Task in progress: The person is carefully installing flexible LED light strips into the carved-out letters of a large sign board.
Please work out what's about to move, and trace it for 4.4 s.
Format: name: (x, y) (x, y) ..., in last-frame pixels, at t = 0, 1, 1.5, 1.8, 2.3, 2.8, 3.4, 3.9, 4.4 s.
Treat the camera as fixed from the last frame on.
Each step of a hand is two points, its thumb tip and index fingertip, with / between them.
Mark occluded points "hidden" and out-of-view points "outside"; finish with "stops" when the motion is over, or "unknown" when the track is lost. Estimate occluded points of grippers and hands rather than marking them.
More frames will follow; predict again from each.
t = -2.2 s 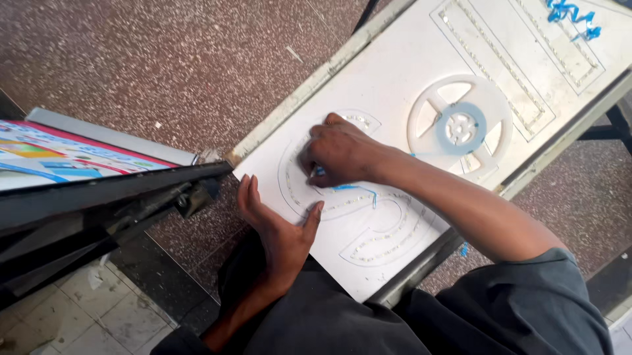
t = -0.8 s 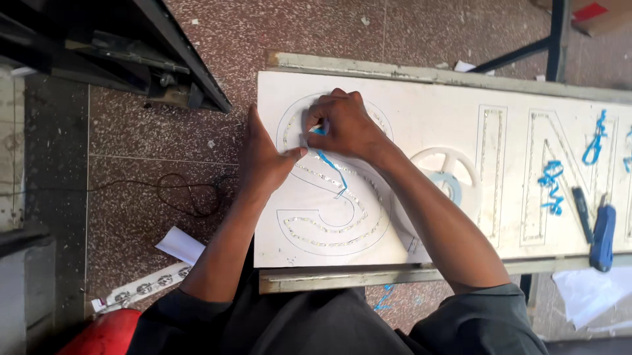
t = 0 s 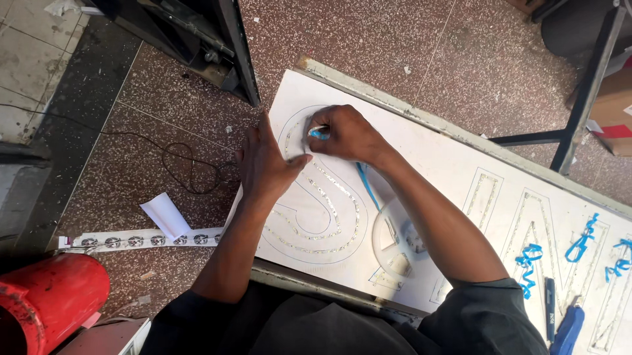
white LED strip: (306, 143) (316, 141) (314, 137) (317, 133) (321, 133) (324, 133) (316, 129) (315, 133) (317, 139)
long blue backing tape: (318, 135) (327, 151) (329, 132) (331, 130) (336, 141) (332, 139) (334, 144) (324, 163) (326, 164)
left hand: (308, 160)/(262, 111) (314, 159)/(265, 111) (313, 158)/(264, 112) (313, 153)/(265, 113) (316, 145)/(269, 106) (317, 141)/(271, 99) stops
right hand: (305, 144)/(310, 139) (323, 137)/(324, 132) (315, 134)/(319, 127) (320, 134)/(321, 129) (331, 128)/(330, 123) (337, 128)/(334, 125) (319, 117)/(318, 103) (326, 134)/(328, 130) (322, 138)/(317, 121)

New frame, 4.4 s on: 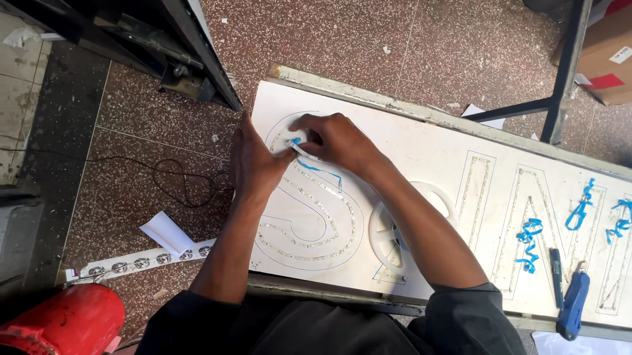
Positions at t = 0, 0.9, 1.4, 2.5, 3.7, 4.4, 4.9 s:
white LED strip: (298, 148) (316, 122) (297, 135) (309, 131) (316, 132) (322, 136) (328, 134)
long blue backing tape: (313, 169) (429, 135) (415, 129) stops
left hand: (294, 149)/(246, 111) (302, 150)/(243, 111) (299, 151)/(246, 112) (297, 143)/(250, 111) (304, 141)/(252, 122) (312, 140)/(254, 118) (315, 138)/(251, 110)
right hand: (303, 146)/(295, 130) (504, 118)/(505, 101) (305, 134)/(304, 120) (310, 135)/(314, 135) (329, 125)/(333, 129) (328, 127)/(339, 129) (335, 130)/(338, 139)

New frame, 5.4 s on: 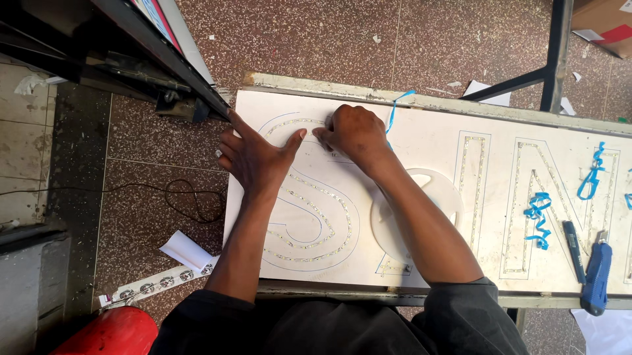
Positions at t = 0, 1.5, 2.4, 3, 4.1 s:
white LED strip: (313, 138) (343, 143) (337, 146) (335, 148) (335, 169)
left hand: (303, 136)/(229, 114) (328, 138)/(258, 83) (311, 154)/(331, 137) (306, 149)/(331, 134) (308, 167)/(331, 155)
right hand: (321, 131)/(328, 145) (352, 143)/(359, 130) (338, 155)/(346, 157) (338, 163)/(338, 157) (338, 189)/(339, 182)

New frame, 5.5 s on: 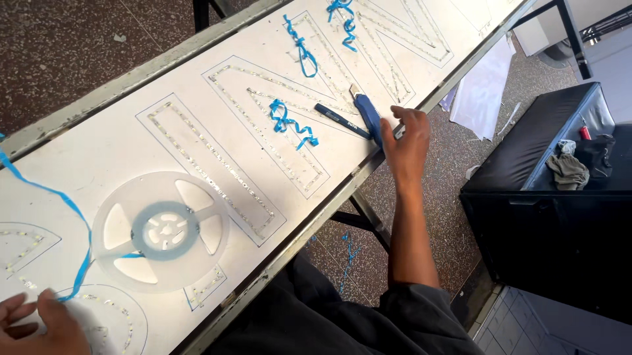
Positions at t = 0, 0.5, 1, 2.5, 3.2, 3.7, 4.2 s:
white LED strip: (28, 283) outside outside (26, 272) (38, 265) (54, 256) (60, 256)
blue utility knife: (368, 115) (367, 118) (368, 112) (48, 270) (65, 262) (76, 254) (83, 254)
right hand: (384, 120)/(393, 109) (366, 127)/(376, 111) (367, 115)/(372, 99) (38, 277)/(48, 261) (65, 266)/(61, 254) (84, 249)/(75, 243) (92, 248)/(82, 244)

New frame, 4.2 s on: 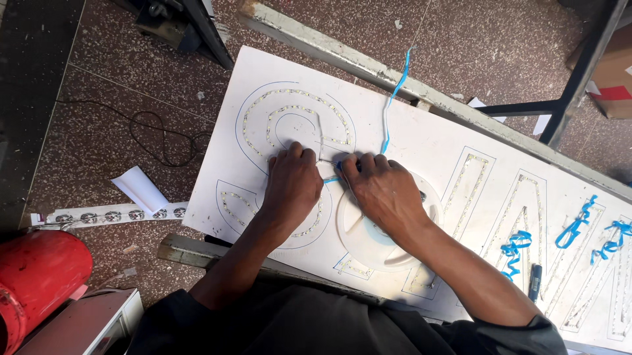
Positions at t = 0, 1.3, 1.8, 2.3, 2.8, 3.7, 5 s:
white LED strip: (321, 143) (316, 138) (316, 144) (322, 149) (328, 154) (317, 147) (311, 132)
blue utility knife: (344, 167) (345, 173) (359, 176) (367, 164) (358, 167) (365, 172) (316, 144)
left hand: (313, 171)/(310, 170) (318, 176)/(313, 175) (326, 184)/(314, 187) (328, 181)/(320, 179) (334, 172)/(327, 147) (320, 177)/(309, 145) (309, 152)/(213, 86)
right hand: (359, 175)/(354, 164) (361, 182)/(359, 171) (357, 181)/(369, 177) (343, 176)/(350, 173) (333, 174)/(338, 175) (351, 174)/(361, 161) (309, 147)/(332, 143)

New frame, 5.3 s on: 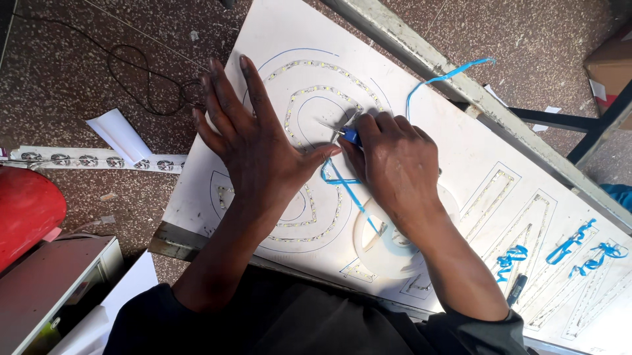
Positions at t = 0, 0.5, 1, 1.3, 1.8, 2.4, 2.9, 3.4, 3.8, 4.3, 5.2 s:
blue utility knife: (352, 136) (352, 155) (356, 154) (358, 149) (361, 149) (359, 152) (367, 153) (363, 158) (362, 158) (361, 163) (365, 162)
left hand: (354, 147)/(241, 62) (341, 150)/(238, 59) (344, 151)/(240, 59) (345, 150)/(240, 57) (345, 152)/(244, 54) (346, 150)/(246, 55) (346, 147)/(246, 52) (350, 150)/(250, 54) (347, 149)/(250, 55) stops
right hand: (345, 138)/(367, 136) (354, 152)/(373, 154) (366, 147)/(377, 154) (371, 142)/(376, 146) (371, 146)/(379, 142) (381, 144)/(377, 147) (363, 155)/(383, 150) (359, 155)/(381, 158) (362, 155)/(380, 159) (359, 161)/(380, 168) (360, 159)/(381, 164)

